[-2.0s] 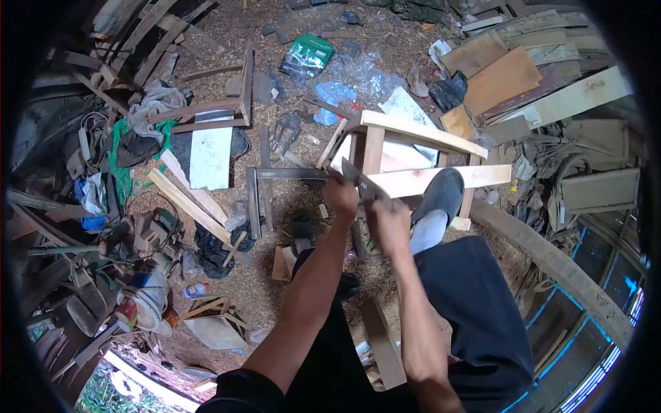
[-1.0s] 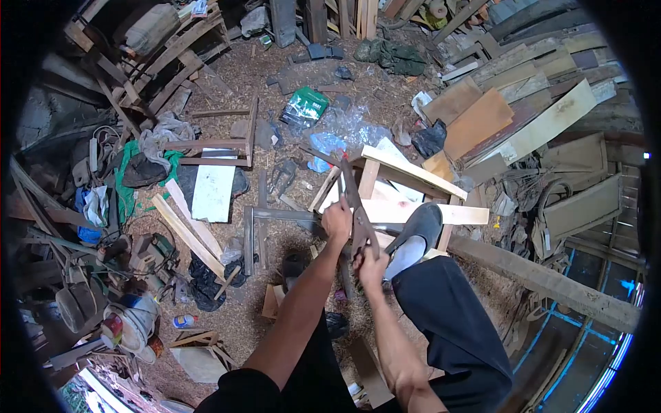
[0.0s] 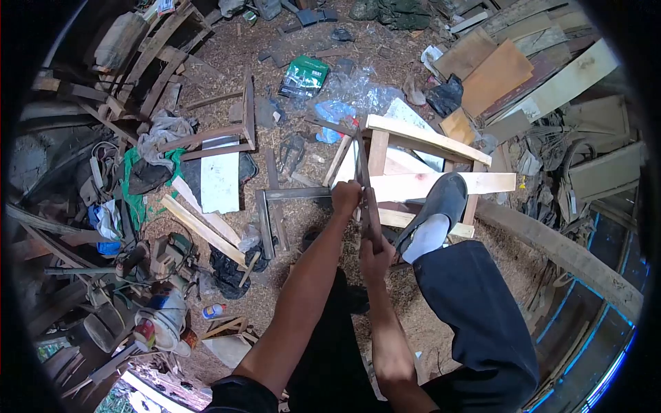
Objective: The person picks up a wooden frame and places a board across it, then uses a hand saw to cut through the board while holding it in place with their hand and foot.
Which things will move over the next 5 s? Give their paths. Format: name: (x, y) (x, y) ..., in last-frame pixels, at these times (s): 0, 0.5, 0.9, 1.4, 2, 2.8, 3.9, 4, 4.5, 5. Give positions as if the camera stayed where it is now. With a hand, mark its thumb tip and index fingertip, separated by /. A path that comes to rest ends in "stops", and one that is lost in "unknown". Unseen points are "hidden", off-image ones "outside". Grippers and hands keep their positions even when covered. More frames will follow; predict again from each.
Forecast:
hand saw: (369, 196) (408, 126) (418, 186) (394, 225) (385, 252) (381, 247) (374, 234) (369, 219) (363, 195) (364, 194)
left hand: (358, 190)/(353, 192) (359, 169)/(356, 187) (372, 181)/(365, 192) (332, 174)/(345, 186) (357, 194)/(351, 205) (357, 198)/(351, 207) stops
right hand: (367, 241)/(367, 244) (429, 148)/(423, 168) (424, 228)/(419, 235) (398, 279)/(397, 285) (388, 299)/(387, 303) (377, 274)/(378, 281) (378, 266)/(377, 271) (377, 259)/(376, 264) (368, 220)/(368, 233) (371, 223)/(372, 234)

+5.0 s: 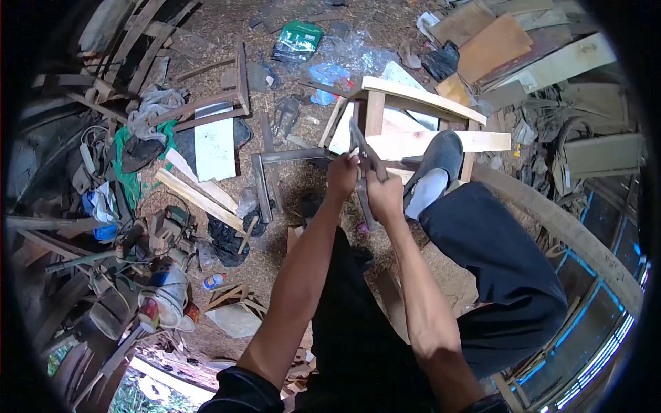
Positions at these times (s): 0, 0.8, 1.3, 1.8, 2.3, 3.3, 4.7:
hand saw: (366, 150) (368, 151) (433, 168) hidden (525, 314) (455, 305) (473, 185)
long pale wooden board: (430, 144) (430, 144) (430, 144) (430, 144) (430, 144) (430, 144) (442, 129)
left hand: (357, 158)/(353, 161) (356, 156)/(354, 159) (332, 184)/(314, 166) (256, 242)/(237, 216) (238, 288)/(239, 287) (301, 215)/(286, 215) (412, 122)/(394, 114)
right hand: (374, 178)/(375, 189) (369, 160)/(369, 161) (441, 233)/(435, 241) (589, 362)/(579, 345) (514, 334)/(506, 326) (462, 304)/(459, 300) (464, 181)/(464, 181)

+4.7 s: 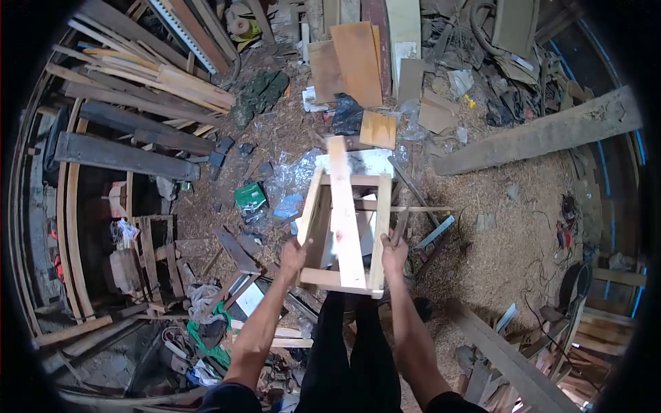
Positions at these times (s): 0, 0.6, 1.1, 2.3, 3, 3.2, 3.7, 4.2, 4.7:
hand saw: (399, 228) (336, 169) (396, 225) (377, 191) (386, 189) (385, 203) (389, 214) (319, 288) (304, 306)
wooden frame: (345, 229) (321, 238) (327, 232) (329, 227) (334, 231) (336, 246) stops
long pale wooden board: (345, 213) (303, 232) (308, 231) (308, 238) (312, 246) (315, 258) (318, 259) (313, 263) (313, 263)
left hand: (311, 241)/(303, 241) (329, 266)/(329, 269) (343, 271)/(341, 283) (278, 246)/(276, 247) (280, 252)/(277, 252) (283, 265)/(281, 267) (290, 267)/(288, 268) (276, 265)/(278, 265) (270, 279)/(262, 272)
right hand: (385, 235)/(391, 231) (355, 198)/(353, 194) (385, 226)/(389, 226) (369, 200)/(374, 201) (379, 208)/(389, 197) (379, 225)/(386, 224) (381, 227)/(393, 223) (337, 314)/(340, 313) (318, 327)/(325, 328)

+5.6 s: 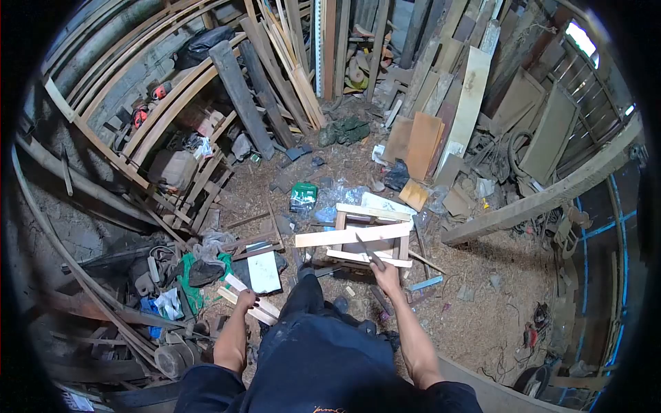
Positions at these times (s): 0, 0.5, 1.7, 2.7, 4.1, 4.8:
hand saw: (371, 254) (350, 238) (332, 224) (331, 219) (341, 223) (345, 221)
left hand: (254, 292)/(257, 295) (271, 253)/(273, 256) (329, 228)/(323, 237) (328, 226)/(323, 236) (332, 231)/(332, 227) (322, 224)/(321, 222)
right hand: (372, 263)/(378, 264) (352, 246)/(358, 248) (329, 232)/(330, 239) (331, 227)/(331, 234) (340, 232)/(340, 235) (345, 234)/(345, 241)

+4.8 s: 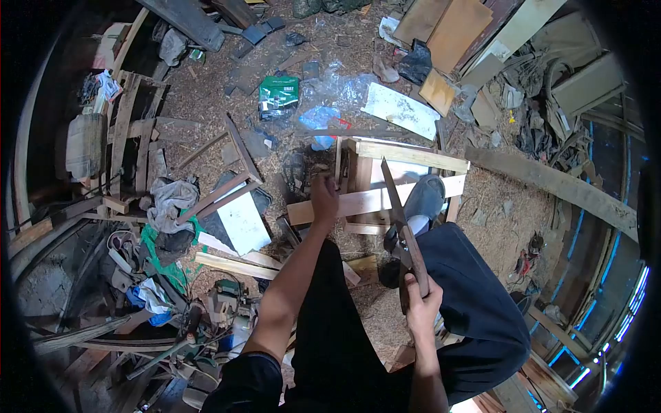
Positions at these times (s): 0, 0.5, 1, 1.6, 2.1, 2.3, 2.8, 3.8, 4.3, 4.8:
hand saw: (404, 230) (386, 244) (375, 247) (374, 239) (373, 238) (374, 237) (375, 238) (363, 216) (358, 207) (358, 200)
left hand: (332, 180)/(330, 176) (338, 184)/(329, 198) stops
right hand: (411, 275)/(408, 282) (395, 282)/(394, 288) (375, 281)/(375, 286) (371, 271)/(371, 273) (375, 274)/(375, 276) (375, 273)/(376, 276) (373, 273)/(374, 278) (372, 251)/(372, 257) (367, 244)/(367, 254) (362, 228)/(363, 238)

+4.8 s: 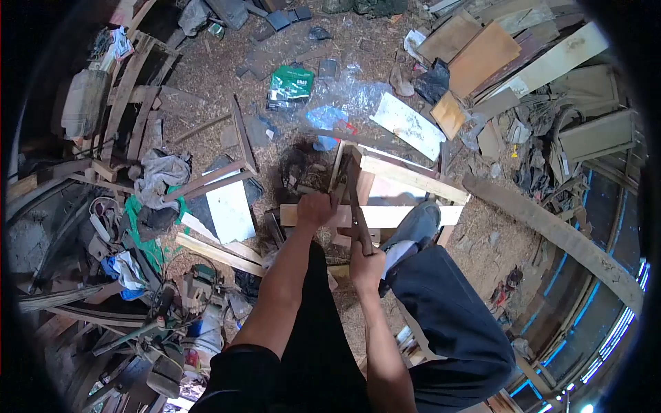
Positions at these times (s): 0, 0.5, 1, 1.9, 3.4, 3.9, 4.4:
hand saw: (358, 215) (357, 217) (358, 210) (364, 245) (363, 243) (353, 232) (357, 251)
right hand: (358, 243)/(357, 253) (358, 242)/(357, 255) (360, 239)/(358, 248) (361, 279)/(361, 284) (359, 273)/(358, 282) (347, 271)/(342, 279) (354, 284)/(352, 292)

